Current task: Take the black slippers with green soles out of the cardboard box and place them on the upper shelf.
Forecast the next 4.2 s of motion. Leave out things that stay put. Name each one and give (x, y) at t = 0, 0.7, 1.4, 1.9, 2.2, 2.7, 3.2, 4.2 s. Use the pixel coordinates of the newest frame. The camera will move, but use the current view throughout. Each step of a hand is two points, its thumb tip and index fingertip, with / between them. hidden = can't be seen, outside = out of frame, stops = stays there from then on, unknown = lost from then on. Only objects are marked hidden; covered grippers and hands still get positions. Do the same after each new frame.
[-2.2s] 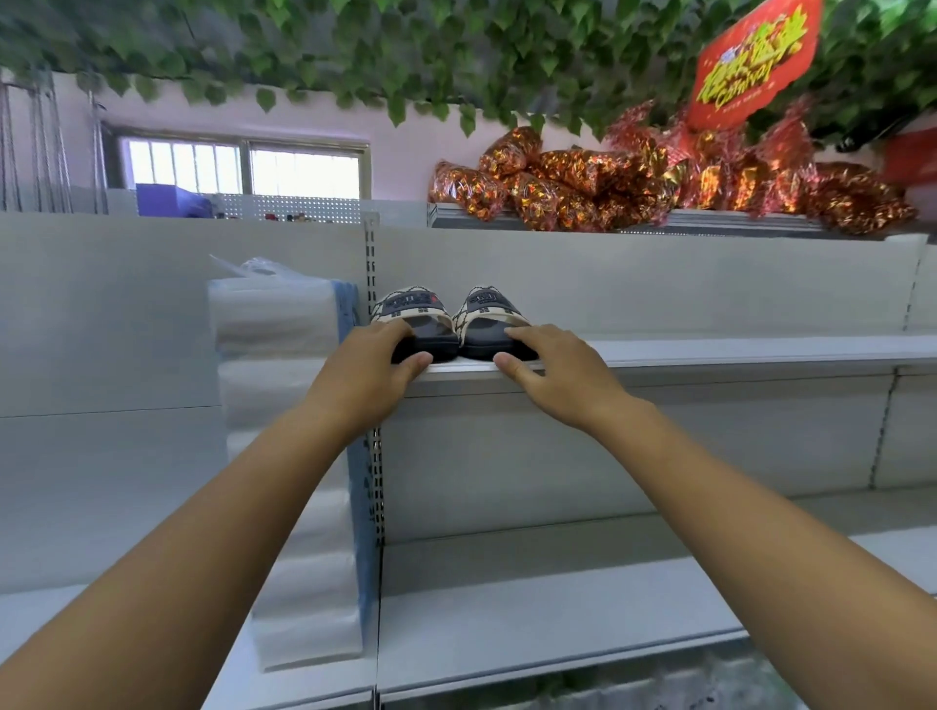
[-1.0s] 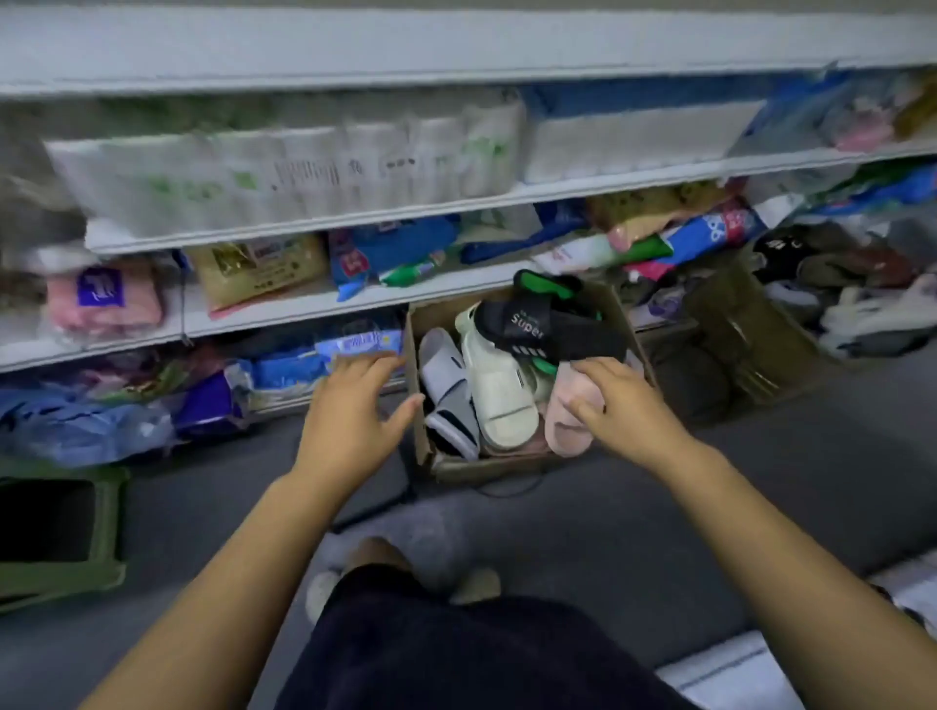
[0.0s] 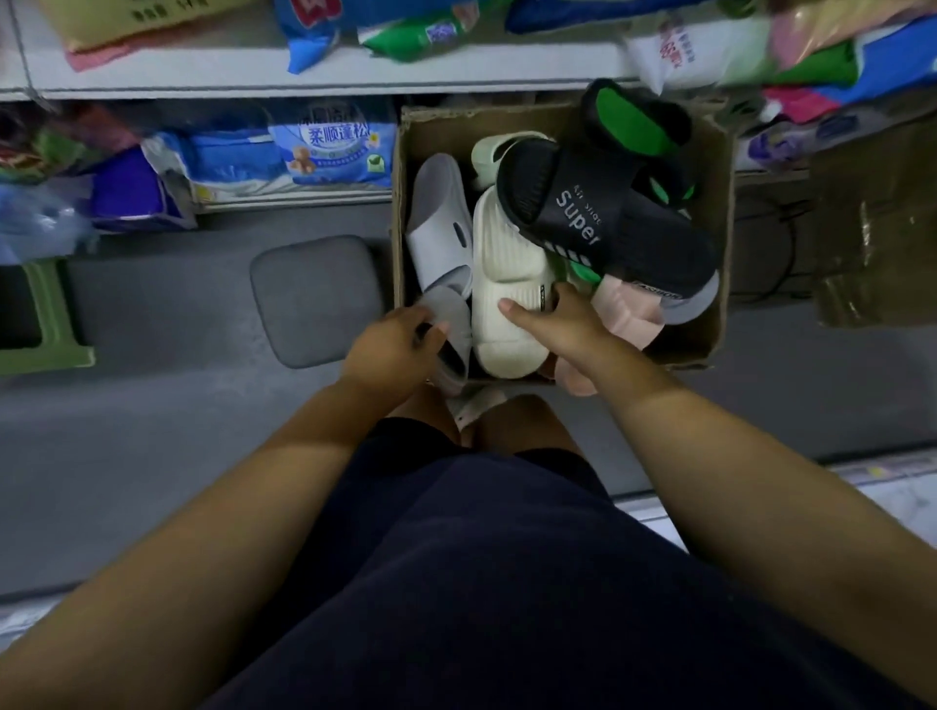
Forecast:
black Super slipper: (603, 217) (625, 181) (544, 335) (506, 340) (521, 331) (542, 256) (572, 206) (572, 206)
pink slipper: (618, 325) (618, 325) (618, 325) (608, 315) (638, 310) (680, 311) (559, 298) (554, 250)
pink slipper: hidden (552, 341) (552, 341) (552, 341) (552, 341) (552, 341) (552, 341) (714, 324)
cream slipper: (511, 285) (524, 346) stops
left hand: (441, 327)/(430, 321) (508, 320)/(484, 347) (521, 305)/(526, 304) (478, 307)/(481, 313) (482, 299)/(486, 301) (516, 247)/(455, 251) (620, 297)/(580, 302) (615, 262)/(586, 276)
right hand: (500, 298)/(551, 284) (640, 261)/(683, 198) (637, 331)/(634, 305) (617, 357)/(658, 289) (645, 328)/(689, 291) (738, 326)/(724, 299) (698, 278)/(660, 290) (818, 333)/(803, 341)

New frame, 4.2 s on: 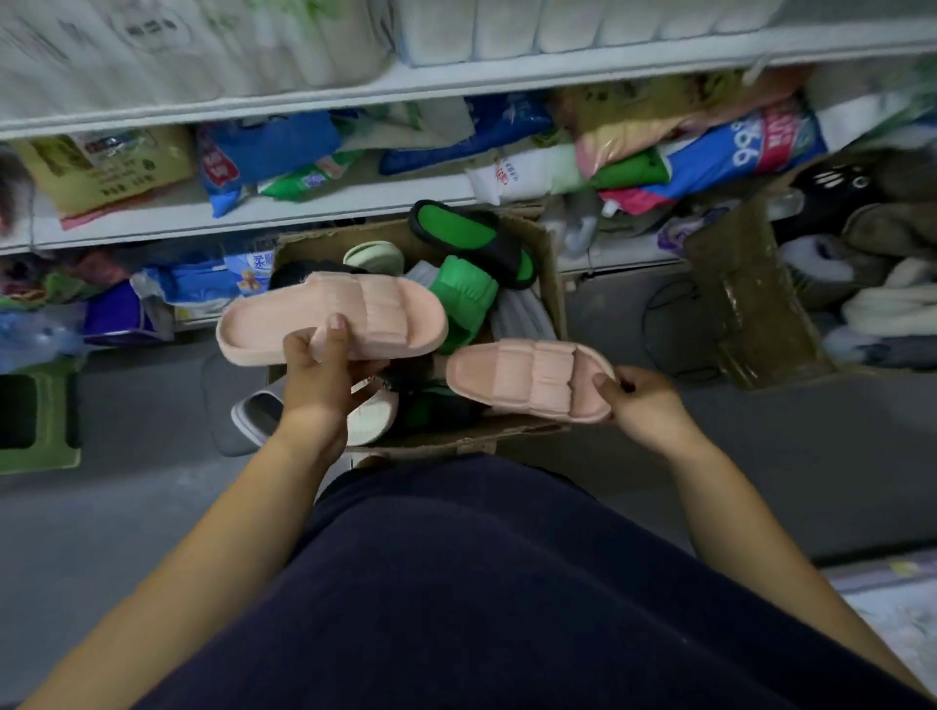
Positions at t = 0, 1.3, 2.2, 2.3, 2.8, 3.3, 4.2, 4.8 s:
black slipper with green sole: (432, 410) (432, 410) (450, 407) (463, 412) (487, 372) (360, 255) (317, 215) (221, 189)
black slipper with green sole: (471, 242) (471, 242) (471, 242) (471, 242) (471, 242) (471, 242) (504, 225) (367, 265)
pink slipper: (334, 318) (280, 328) (336, 317) (336, 315) (333, 329) (372, 323) (351, 324) (270, 339)
pink slipper: (531, 379) (404, 277) (403, 260) (403, 260) (403, 260) (403, 260) (403, 260) hidden
left hand: (338, 317)/(334, 332) (296, 322)/(277, 342) (350, 334)/(348, 347) (353, 331)/(349, 345) (344, 323)/(302, 331) (296, 233)/(324, 271) (278, 221)/(308, 239) (223, 239)/(268, 230)
right hand: (595, 376)/(591, 386) (442, 327)/(445, 335) (457, 386)/(484, 385) (466, 389)/(487, 386) (509, 361)/(507, 353) (505, 213)/(497, 215) (497, 220)/(504, 226) (369, 249)/(378, 201)

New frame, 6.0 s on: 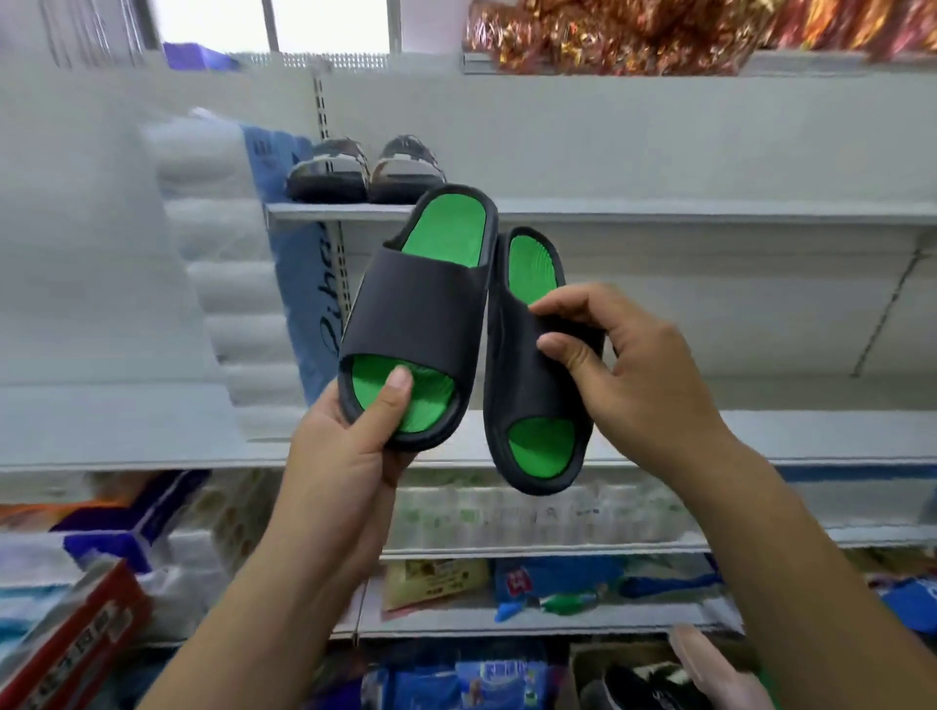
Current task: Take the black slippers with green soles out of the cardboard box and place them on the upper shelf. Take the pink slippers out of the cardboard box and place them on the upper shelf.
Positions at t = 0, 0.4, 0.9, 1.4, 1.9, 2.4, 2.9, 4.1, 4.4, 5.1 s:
black slipper with green sole: (420, 315) (467, 173) (495, 174) (508, 171) (501, 175) (502, 179) hidden hidden hidden hidden
black slipper with green sole: (537, 360) (570, 185) (582, 178) (572, 170) (564, 172) (567, 179) hidden hidden hidden hidden
left hand: (403, 378)/(409, 354) (474, 172)/(419, 159) (521, 191)/(478, 192) (516, 191)/(492, 212) (502, 192)/(480, 196) (520, 269)/(503, 220) (535, 545)/(526, 491) outside outside outside
right hand: (544, 341)/(534, 314) (564, 144)/(553, 126) (574, 133)/(569, 156) (571, 202)/(559, 196) (542, 212)/(545, 188) (570, 273)/(574, 222) (622, 545)/(644, 481) outside outside outside

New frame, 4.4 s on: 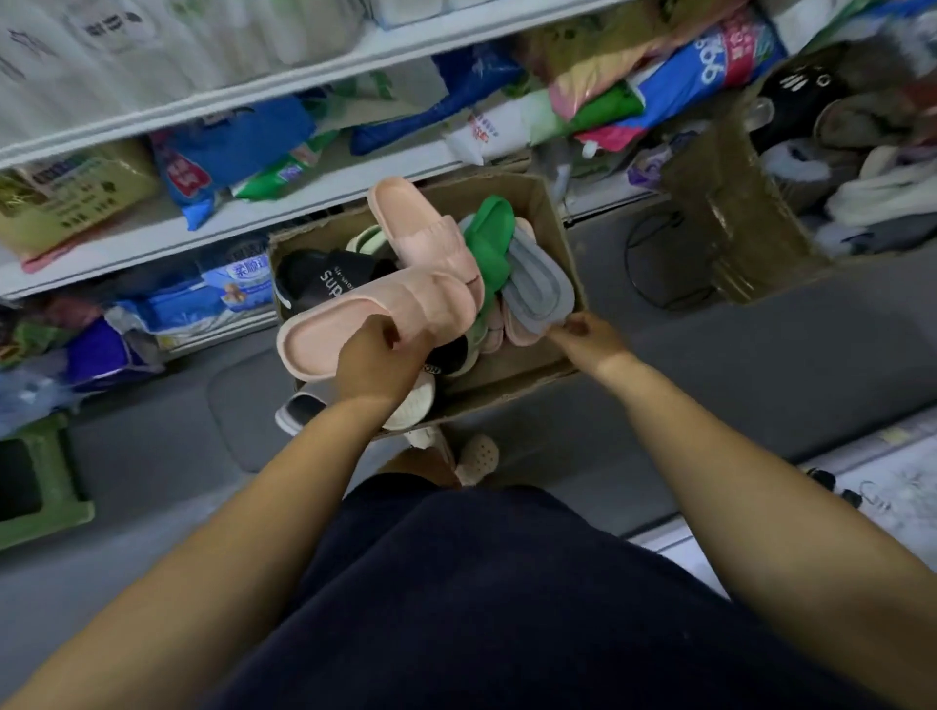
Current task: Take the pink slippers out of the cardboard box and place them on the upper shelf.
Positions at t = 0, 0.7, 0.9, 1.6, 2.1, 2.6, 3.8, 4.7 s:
pink slipper: (376, 321) (382, 321) (376, 326) (337, 331) (366, 310) (370, 292) (376, 307) (350, 382)
pink slipper: (521, 325) (521, 325) (521, 325) (521, 325) (521, 325) (526, 271) (535, 310) (506, 358)
grey slipper: (534, 281) (532, 271) (548, 255) (452, 231) (419, 234) stops
left hand: (428, 329)/(404, 349) (406, 320)/(398, 351) (401, 315)/(399, 350) (359, 316)/(366, 352) (376, 292)/(383, 328) (376, 278)/(380, 302) (397, 289)/(400, 328) (369, 370)/(356, 408)
right hand: (543, 325)/(556, 327) (537, 292)/(540, 298) (567, 275)/(564, 279) (507, 286)/(508, 290) (502, 296)/(501, 300) (516, 325)/(531, 277) (538, 291)/(533, 318) (476, 386)/(481, 381)

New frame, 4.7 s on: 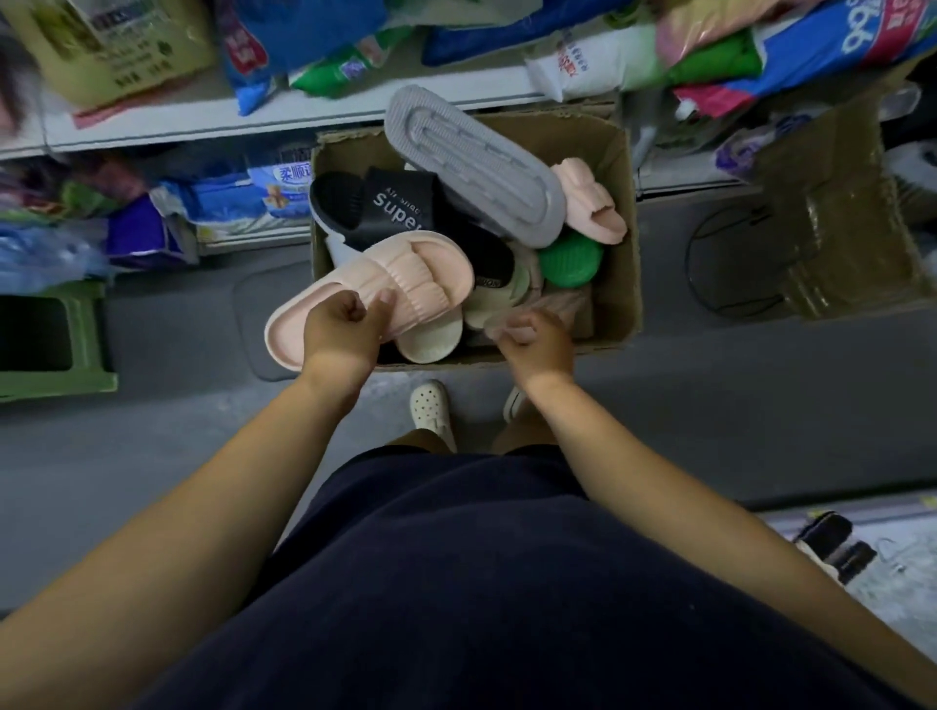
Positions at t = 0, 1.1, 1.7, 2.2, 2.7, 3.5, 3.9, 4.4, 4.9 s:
pink slipper: (370, 299) (423, 317) (438, 276) (479, 231) outside hidden hidden hidden hidden
pink slipper: (539, 315) (554, 311) (545, 292) (549, 306) (515, 186) hidden hidden hidden hidden
left hand: (392, 287)/(370, 324) (421, 325)/(427, 352) (431, 287)/(441, 301) (469, 246)/(466, 233) outside unknown
right hand: (500, 335)/(507, 331) (544, 291)/(560, 299) (585, 333)/(569, 325) (558, 371)/(536, 364) outside unknown

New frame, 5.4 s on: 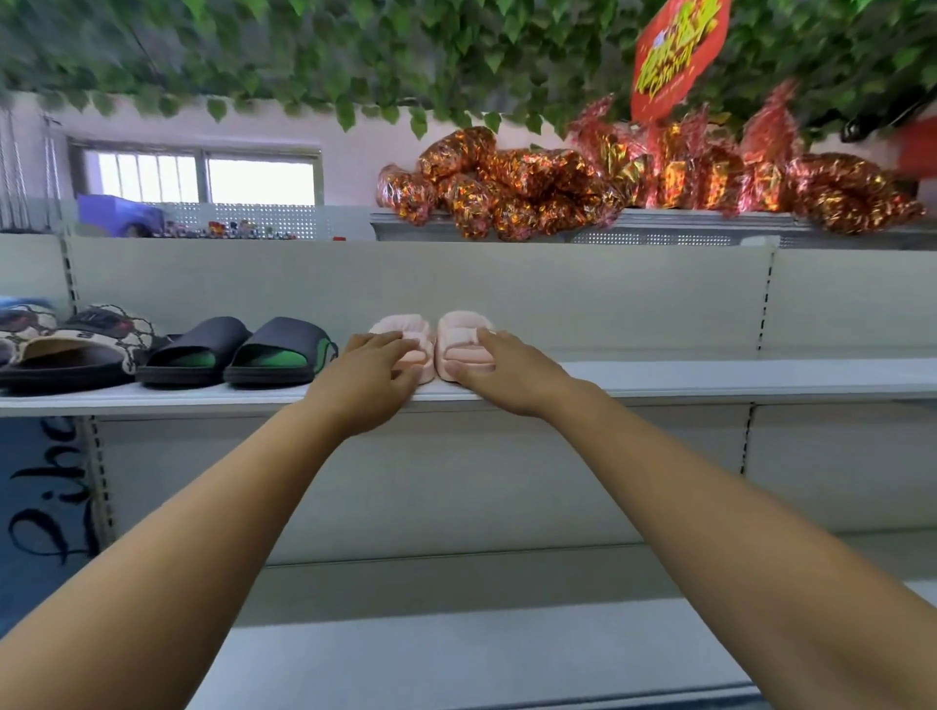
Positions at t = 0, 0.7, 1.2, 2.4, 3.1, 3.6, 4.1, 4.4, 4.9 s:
pink slipper: (466, 344) (510, 401) hidden hidden hidden hidden hidden hidden hidden
pink slipper: (403, 345) (433, 407) hidden hidden hidden hidden hidden hidden hidden
left hand: (415, 364)/(419, 340) (517, 697)/(492, 622) outside outside outside outside outside outside outside
right hand: (445, 365)/(477, 332) (584, 699)/(569, 612) outside outside outside outside outside outside outside

